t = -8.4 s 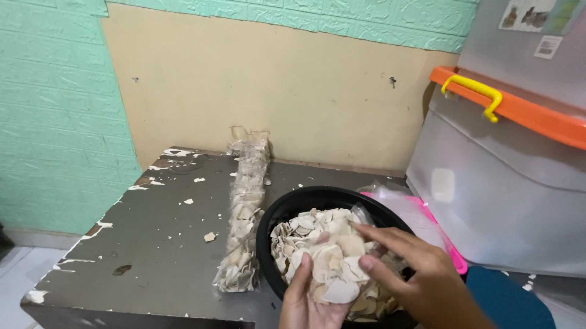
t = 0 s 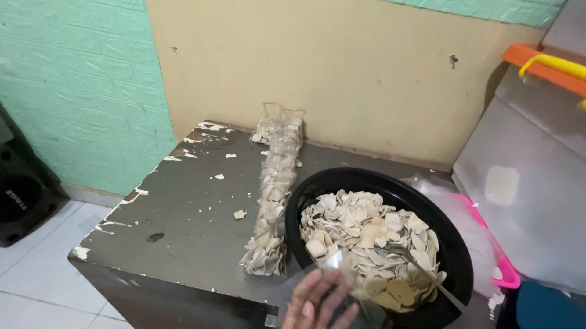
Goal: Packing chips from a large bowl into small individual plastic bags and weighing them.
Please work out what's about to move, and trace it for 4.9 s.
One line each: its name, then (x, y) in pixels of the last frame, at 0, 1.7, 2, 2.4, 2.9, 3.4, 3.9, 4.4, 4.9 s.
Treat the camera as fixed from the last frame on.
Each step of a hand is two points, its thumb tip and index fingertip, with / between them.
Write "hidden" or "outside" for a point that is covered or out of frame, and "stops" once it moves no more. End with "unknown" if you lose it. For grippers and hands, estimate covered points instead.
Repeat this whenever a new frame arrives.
metal spoon: (423, 272) (377, 247) (354, 254) hidden hidden hidden hidden hidden hidden
small clear plastic chip bag: (322, 291) (286, 319) (268, 305) (263, 301) (258, 304) (258, 294) (261, 280) (282, 260) (342, 235)
left hand: (315, 303)/(320, 271) (253, 320)/(246, 283) (242, 303)/(250, 289) (285, 319)/(271, 288) (232, 308)/(228, 274) (235, 287)/(227, 256) (233, 262)/(231, 231) (256, 236)/(248, 213) (329, 218)/(311, 207)

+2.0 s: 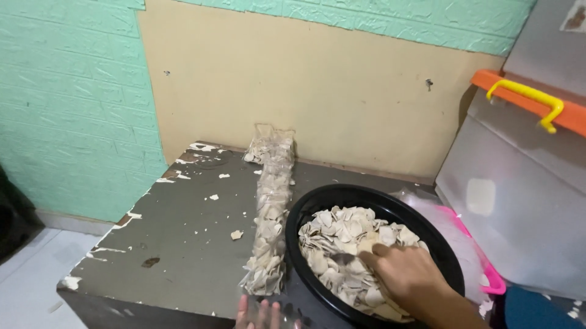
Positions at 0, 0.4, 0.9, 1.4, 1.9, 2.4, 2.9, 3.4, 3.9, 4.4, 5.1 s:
metal spoon: (353, 260) hidden hidden hidden hidden hidden hidden (398, 236) hidden hidden hidden
small clear plastic chip bag: (271, 316) (265, 313) (265, 312) (265, 302) (271, 286) (290, 266) (341, 241) (328, 243) stops
left hand: (244, 316)/(253, 300) outside/(273, 299) (240, 317)/(236, 285) (243, 297)/(233, 268) (246, 269)/(240, 242) (267, 243)/(256, 224) (330, 225)/(311, 217) (302, 221)/(310, 218) (300, 224)/(300, 210) stops
right hand: (375, 266)/(368, 262) (368, 275)/(346, 255) (342, 283)/(357, 269) (324, 280)/(350, 270) (326, 261)/(359, 276) (374, 237)/(390, 257) (370, 232)/(411, 253) (425, 240)/(413, 246) (391, 263)/(383, 264) (347, 304)/(388, 283) (357, 283)/(385, 274)

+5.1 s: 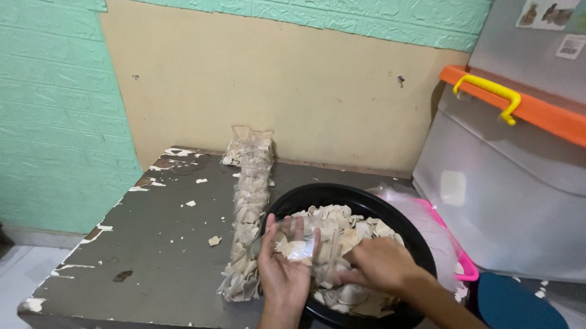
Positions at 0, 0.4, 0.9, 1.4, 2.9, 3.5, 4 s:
metal spoon: hidden hidden (359, 232) (349, 206) hidden hidden (379, 263)
right hand: (334, 284)/(362, 273) (352, 263)/(380, 265) (338, 250)/(375, 242) (363, 206)/(356, 210) (336, 278)/(359, 290) (307, 289)/(348, 284) (309, 277)/(331, 281)

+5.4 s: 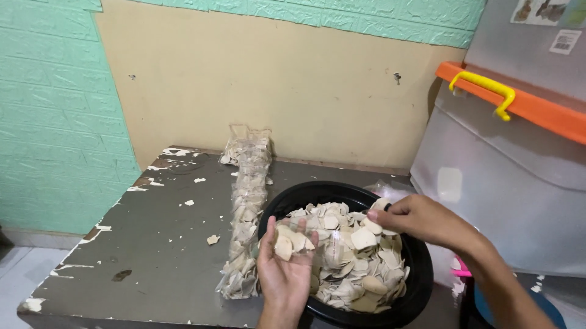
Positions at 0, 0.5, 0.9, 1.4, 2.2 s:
metal spoon: (385, 212) (341, 216) (340, 214) (368, 208) hidden
small clear plastic chip bag: (299, 241) (296, 238) (300, 244) (301, 252) (339, 261)
left hand: (269, 228)/(277, 217) (261, 225)/(286, 220) (265, 232)/(288, 223) (273, 243)/(289, 227) (289, 257)/(332, 240)
right hand: (365, 216)/(411, 223) (303, 222)/(344, 234) (341, 208)/(336, 200) (373, 220)/(361, 206) (388, 257)/(373, 248)

